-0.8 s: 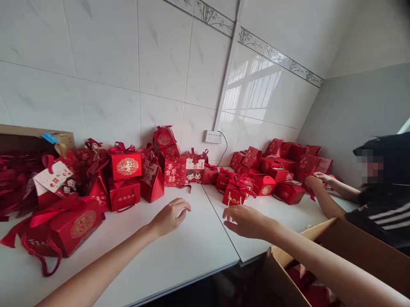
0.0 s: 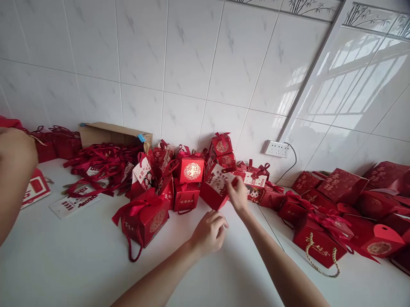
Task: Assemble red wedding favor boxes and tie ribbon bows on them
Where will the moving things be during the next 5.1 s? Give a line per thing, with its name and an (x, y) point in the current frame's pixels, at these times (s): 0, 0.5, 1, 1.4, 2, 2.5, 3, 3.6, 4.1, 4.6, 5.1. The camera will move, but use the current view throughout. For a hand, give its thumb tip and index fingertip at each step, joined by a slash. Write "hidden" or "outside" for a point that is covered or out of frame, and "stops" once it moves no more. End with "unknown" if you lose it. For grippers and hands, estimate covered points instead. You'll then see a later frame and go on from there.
red window box with cartoon couple card: (216, 188) (222, 228) (234, 233) (238, 236) (230, 238) (229, 238) (230, 242) (230, 239) (231, 241) (234, 243) (234, 241)
left hand: (219, 228)/(227, 231) (220, 205)/(216, 203) (223, 218)/(228, 205) (237, 239)/(248, 216) (227, 210)/(223, 211) (228, 219)/(237, 211) (229, 215)/(238, 209) (230, 215)/(230, 218) (230, 214)/(231, 211) (231, 217)/(233, 218) (231, 216)/(232, 219)
right hand: (227, 179)/(228, 179) (233, 214)/(230, 213) (238, 220)/(232, 217) (237, 221)/(238, 215) (238, 215)/(236, 218) (239, 221)/(233, 217) (238, 223)/(235, 225) (238, 216)/(235, 218) (239, 216)/(235, 219) (238, 211)/(236, 218) (240, 216)/(237, 220)

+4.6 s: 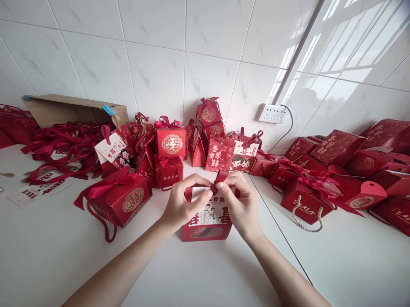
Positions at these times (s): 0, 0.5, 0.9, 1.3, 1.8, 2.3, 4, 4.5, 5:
red window box with cartoon couple card: (207, 217) (208, 215) (208, 214) (207, 216) (207, 215) (207, 215) (228, 174) (221, 172) (214, 177)
left hand: (210, 188)/(213, 189) (210, 187)/(212, 190) (211, 189)/(212, 190) (210, 188)/(210, 189) (210, 188)/(210, 191) (209, 187)/(208, 191) (211, 186)/(199, 167) (216, 195)/(204, 171) (193, 174)/(202, 177)
right hand: (218, 181)/(216, 188) (219, 186)/(216, 190) (219, 189)/(217, 187) (219, 189)/(217, 187) (218, 188)/(217, 188) (219, 184)/(218, 186) (253, 162)/(250, 164) (239, 165)/(236, 167) (236, 167)/(229, 173)

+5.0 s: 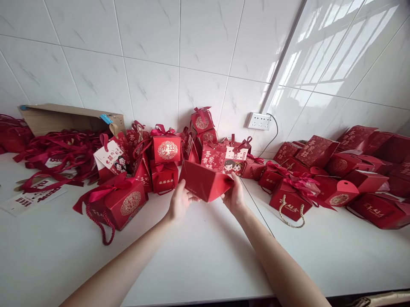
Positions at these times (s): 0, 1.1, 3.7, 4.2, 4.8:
red window box with cartoon couple card: (206, 182) outside hidden hidden hidden
red ribboned box with red rope handle: (117, 203) (117, 203) (117, 203) (137, 217) (152, 218)
left hand: (188, 179)/(196, 182) (225, 207)/(219, 207) (223, 213)/(227, 212) (233, 237)/(239, 236) (237, 248)/(244, 246)
right hand: (227, 172)/(221, 178) outside (118, 221)/(136, 184) (169, 200)/(147, 192) (171, 229)/(165, 177)

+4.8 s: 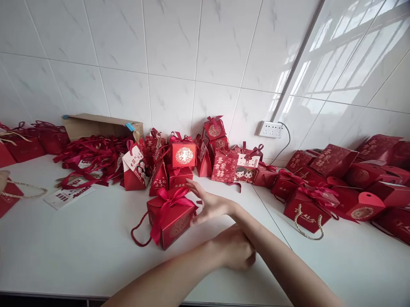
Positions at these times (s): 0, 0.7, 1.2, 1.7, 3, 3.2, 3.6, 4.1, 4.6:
red ribboned box with red rope handle: (171, 218) (217, 177) (220, 193) (218, 194) (222, 193) (224, 196) (223, 194) (222, 196) (220, 198)
left hand: (253, 254)/(260, 254) (252, 252)/(252, 255) (215, 184)/(216, 179) (208, 185)/(206, 188) (209, 189)/(207, 199) (210, 189)/(205, 194) (214, 188)/(207, 195) (209, 185)/(206, 194) (214, 190)/(208, 177)
right hand: (190, 229)/(183, 180) (213, 198)/(222, 166) (220, 210)/(222, 182) (232, 195)/(237, 195) (234, 189)/(241, 201) (234, 190)/(239, 191) (233, 191)/(236, 197) stops

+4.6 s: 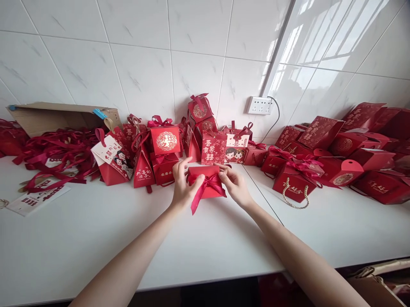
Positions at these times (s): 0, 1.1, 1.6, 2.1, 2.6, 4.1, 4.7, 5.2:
red ribboned box with red rope handle: (206, 182) (204, 180) (205, 181) (205, 181) (202, 192) (226, 228) (224, 228) (221, 223)
left hand: (200, 175)/(194, 162) (204, 177)/(193, 167) (204, 176)/(194, 167) (206, 176)/(196, 167) (202, 185)/(197, 175) (231, 111)/(220, 127) (203, 121)/(189, 151) (214, 199)/(212, 204)
right hand: (220, 171)/(224, 182) (189, 208)/(196, 219) (188, 214)/(194, 226) (217, 174)/(222, 182) (220, 178)/(228, 189) (255, 129)/(236, 122) (255, 159)/(249, 171) (224, 197)/(224, 203)

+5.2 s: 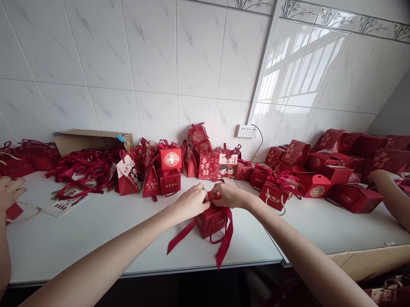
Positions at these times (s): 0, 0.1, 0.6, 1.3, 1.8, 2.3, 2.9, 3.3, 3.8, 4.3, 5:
red ribboned box with red rope handle: (211, 218) (212, 219) (214, 218) (215, 215) (217, 216) (217, 213) (212, 214) (211, 210) (210, 208) (207, 206) (207, 203)
red bow box with gold rope handle: hidden hidden hidden (164, 208) (164, 208) (164, 208) (164, 208) (164, 208) (149, 200) (150, 205) (150, 205)
left hand: (207, 202)/(206, 206) (207, 203)/(205, 207) (211, 201)/(211, 203) (214, 205)/(212, 207) (214, 203)/(216, 201) (214, 203)/(217, 202) (214, 201)/(213, 201) (209, 194)/(209, 193) (174, 193)/(181, 186) (205, 190)/(206, 193) (201, 190)/(203, 191)
right hand: (215, 201)/(215, 206) (216, 203)/(215, 206) (219, 201)/(218, 202) outside (186, 235)/(183, 230) (178, 256)/(179, 232) (226, 206)/(221, 205) (217, 195)/(214, 198) (214, 196)/(214, 197) (214, 191)/(214, 193) (217, 191)/(222, 191)

